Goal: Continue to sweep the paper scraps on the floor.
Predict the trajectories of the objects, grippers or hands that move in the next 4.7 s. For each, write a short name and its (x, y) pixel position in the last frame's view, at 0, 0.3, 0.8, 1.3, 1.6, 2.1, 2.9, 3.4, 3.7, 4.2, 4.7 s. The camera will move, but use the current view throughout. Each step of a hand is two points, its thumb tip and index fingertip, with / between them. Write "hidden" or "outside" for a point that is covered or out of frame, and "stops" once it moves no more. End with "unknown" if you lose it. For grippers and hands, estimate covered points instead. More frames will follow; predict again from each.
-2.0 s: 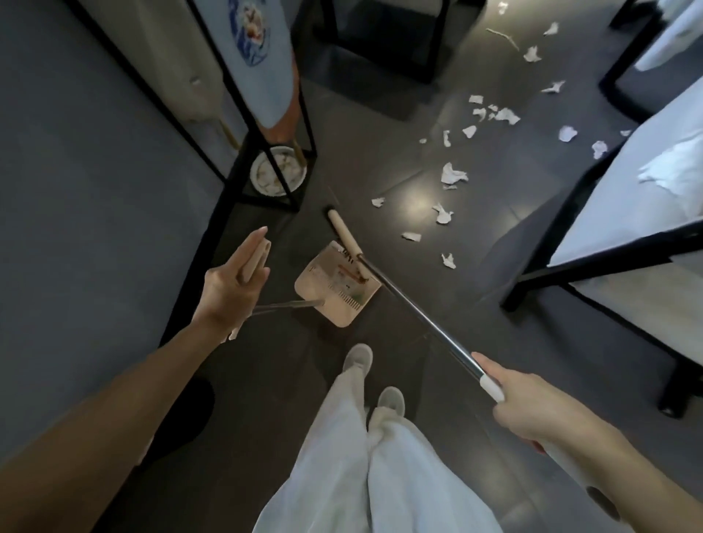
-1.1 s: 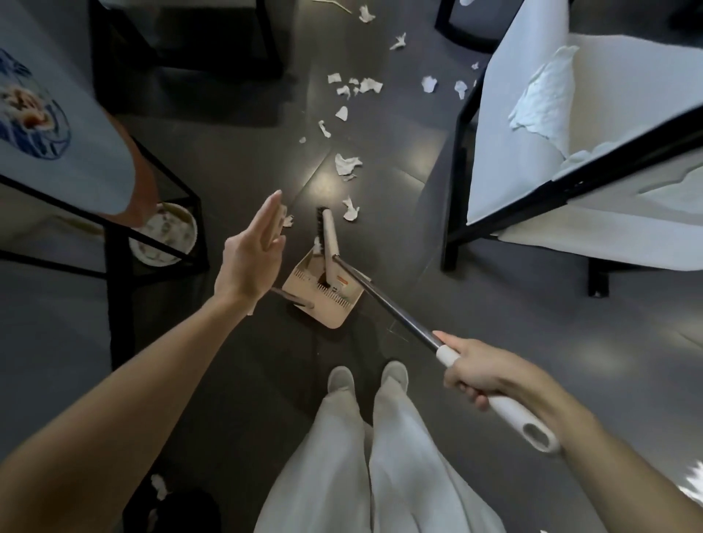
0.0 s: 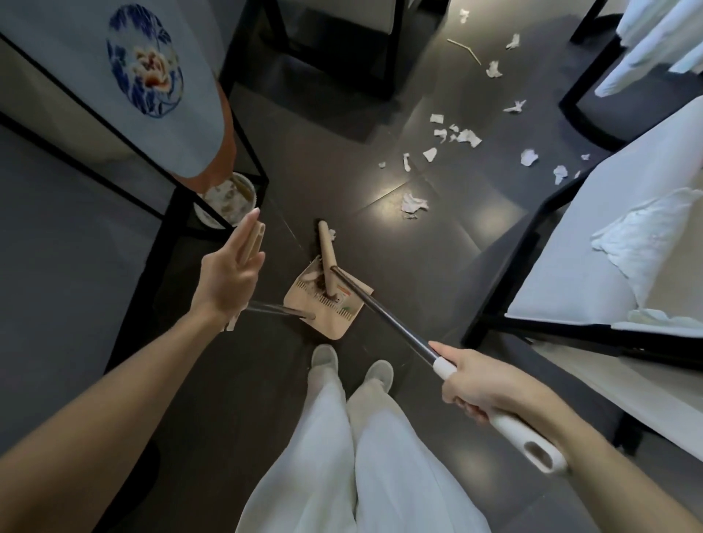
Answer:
broom with white handle: (395, 324) (373, 257) (339, 256) (463, 171) (453, 172) (490, 104) (407, 71) (474, 24) (524, 20) (500, 2) outside
beige long-handled dustpan: (324, 301) (292, 284) (258, 245) (348, 156) (389, 115) (403, 78) (363, 19) outside outside outside outside
bunch of white paper scraps: (414, 203) (414, 203) (414, 203) (414, 203) (408, 201) (367, 187) (358, 163) (378, 137) (397, 129) (412, 126) (449, 103)
left hand: (261, 256)/(250, 209) (223, 251)/(204, 204) (220, 198)/(205, 153) (316, 117)/(324, 70) (368, 66)/(379, 23) (364, 25)/outside outside outside outside outside outside
right hand: (448, 392)/(425, 338) (421, 307)/(401, 265) (393, 299)/(366, 264) (489, 231)/(486, 196) (478, 220)/(471, 197) (518, 150)/(512, 126) (430, 94)/(423, 86) (488, 57)/(492, 42) (525, 48)/(532, 45) (516, 16)/(509, 19) outside

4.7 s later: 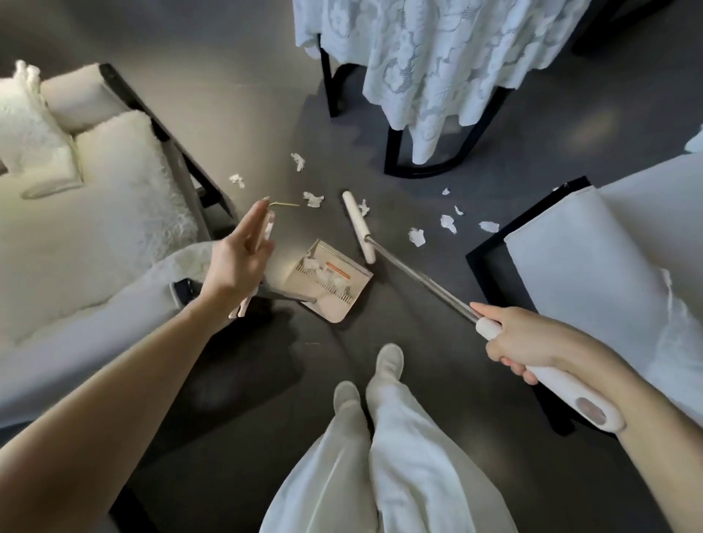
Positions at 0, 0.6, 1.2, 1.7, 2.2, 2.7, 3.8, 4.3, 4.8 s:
broom with white handle: (439, 291) (543, 174) (438, 192) (437, 204) (398, 226) (384, 155) (358, 128) (364, 92) (378, 138)
beige long-handled dustpan: (325, 284) (420, 144) (364, 163) (340, 202) (334, 200) (308, 181) (305, 148) (317, 162) (324, 171)
bunch of white paper scraps: (327, 275) (391, 206) (353, 228) (346, 251) (344, 250) (329, 227) (303, 230) (307, 238) (307, 244)
left hand: (269, 240)/(263, 199) (378, 90)/(395, 45) (325, 132)/(343, 80) (288, 158)/(291, 119) (311, 143)/(314, 108) (250, 164)/(239, 125) (259, 142)/(228, 113) (264, 165)/(231, 135) (270, 171)/(238, 144)
right hand: (495, 351)/(466, 299) (548, 212)/(541, 203) (455, 223)/(452, 203) (465, 246)/(455, 215) (437, 263)/(419, 232) (415, 187)/(404, 162) (415, 120)/(381, 124) (427, 82)/(387, 84) (443, 118)/(402, 127)

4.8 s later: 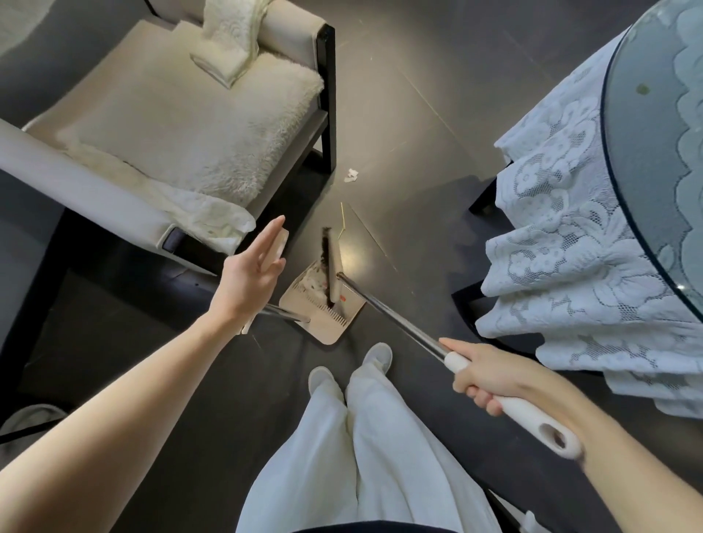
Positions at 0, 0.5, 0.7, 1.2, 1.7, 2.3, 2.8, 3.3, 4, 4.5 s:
broom with white handle: (404, 323) (425, 167) (411, 137) (385, 218) (387, 297) (374, 403) outside outside outside outside
beige long-handled dustpan: (320, 304) (329, 251) (328, 228) (309, 242) (285, 307) (257, 492) outside outside outside outside
bunch of white paper scraps: (319, 287) (328, 237) (326, 214) (309, 229) (282, 290) (246, 475) outside outside outside outside
left hand: (281, 259)/(279, 216) (260, 234)/(247, 189) (266, 216)/(254, 170) (260, 215)/(247, 168) (243, 274)/(228, 228) (183, 496)/(148, 457) outside outside unknown
right hand: (462, 386)/(436, 337) (455, 204)/(448, 177) (432, 168)/(427, 146) (421, 257)/(407, 231) (443, 350)/(422, 301) (445, 452)/(411, 390) outside outside outside outside

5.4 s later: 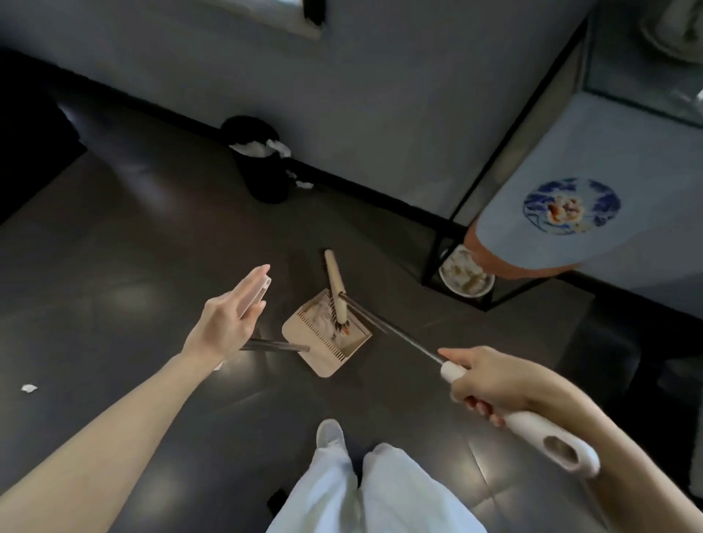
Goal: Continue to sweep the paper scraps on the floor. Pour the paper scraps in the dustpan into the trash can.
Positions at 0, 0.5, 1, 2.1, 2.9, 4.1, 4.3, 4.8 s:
broom with white handle: (404, 337) (283, 142) (64, 141) outside outside outside outside outside
beige long-handled dustpan: (325, 335) (224, 176) (8, 101) outside outside outside outside outside
bunch of white paper scraps: (324, 320) (220, 160) (9, 83) outside outside (7, 44) (258, 144) (258, 144)
left hand: (261, 305)/(265, 266) (100, 148)/(75, 99) outside outside outside/(4, 46) outside/(16, 120) outside outside
right hand: (457, 394)/(430, 348) (310, 178)/(310, 147) (40, 198)/(96, 169) outside outside outside outside outside

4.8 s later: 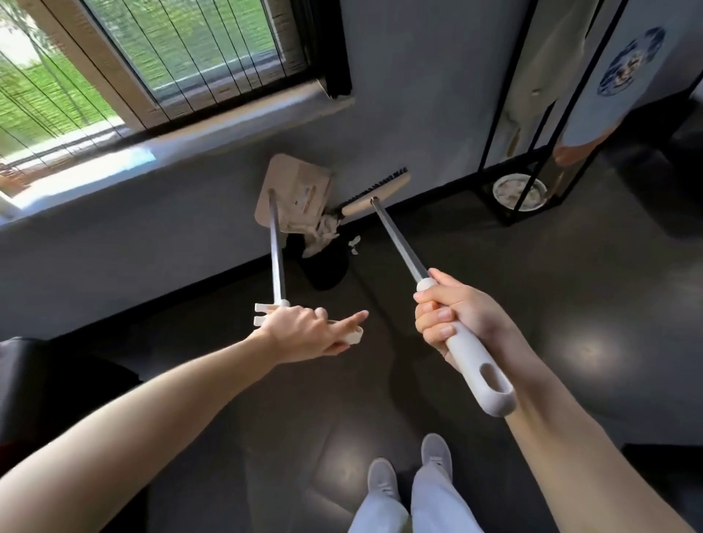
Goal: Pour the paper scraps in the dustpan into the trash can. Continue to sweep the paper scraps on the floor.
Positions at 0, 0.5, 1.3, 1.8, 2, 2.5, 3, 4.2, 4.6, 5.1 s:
broom with white handle: (406, 253) (436, 270) outside outside outside outside (330, 431) (304, 412) outside outside
beige long-handled dustpan: (291, 197) (292, 239) outside outside outside outside outside (277, 476) outside outside
left hand: (349, 342)/(365, 309) (358, 362)/(365, 317) outside outside outside outside outside (223, 515)/(171, 510) outside outside
right hand: (412, 293)/(414, 260) (447, 312)/(437, 277) outside outside outside outside (381, 439)/(360, 428) (344, 380)/(327, 391) (308, 500)/(291, 515) outside

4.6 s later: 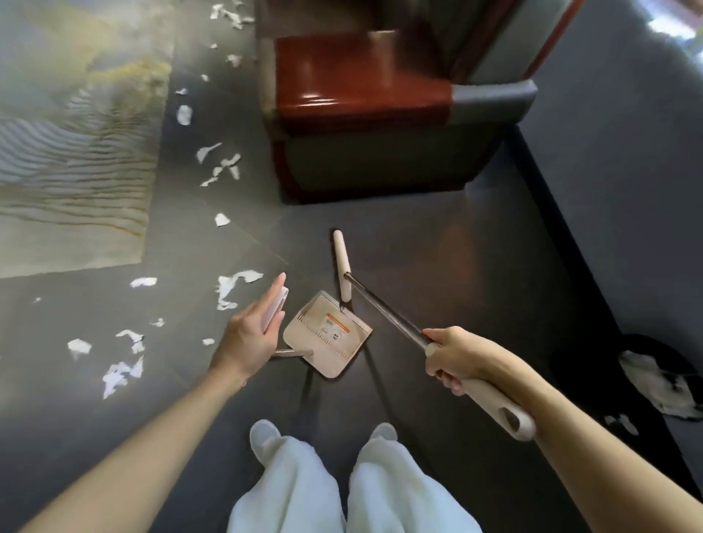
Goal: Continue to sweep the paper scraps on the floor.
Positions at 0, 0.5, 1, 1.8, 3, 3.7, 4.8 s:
broom with white handle: (395, 319) (189, 295) (134, 334) (101, 335) outside outside outside
beige long-handled dustpan: (325, 335) (97, 373) (31, 389) (19, 383) outside outside outside
left hand: (278, 315)/(279, 273) (20, 395)/outside outside outside outside outside outside
right hand: (433, 366)/(414, 343) (222, 320)/(221, 322) (156, 362)/(165, 345) (133, 350)/(132, 336) outside outside outside

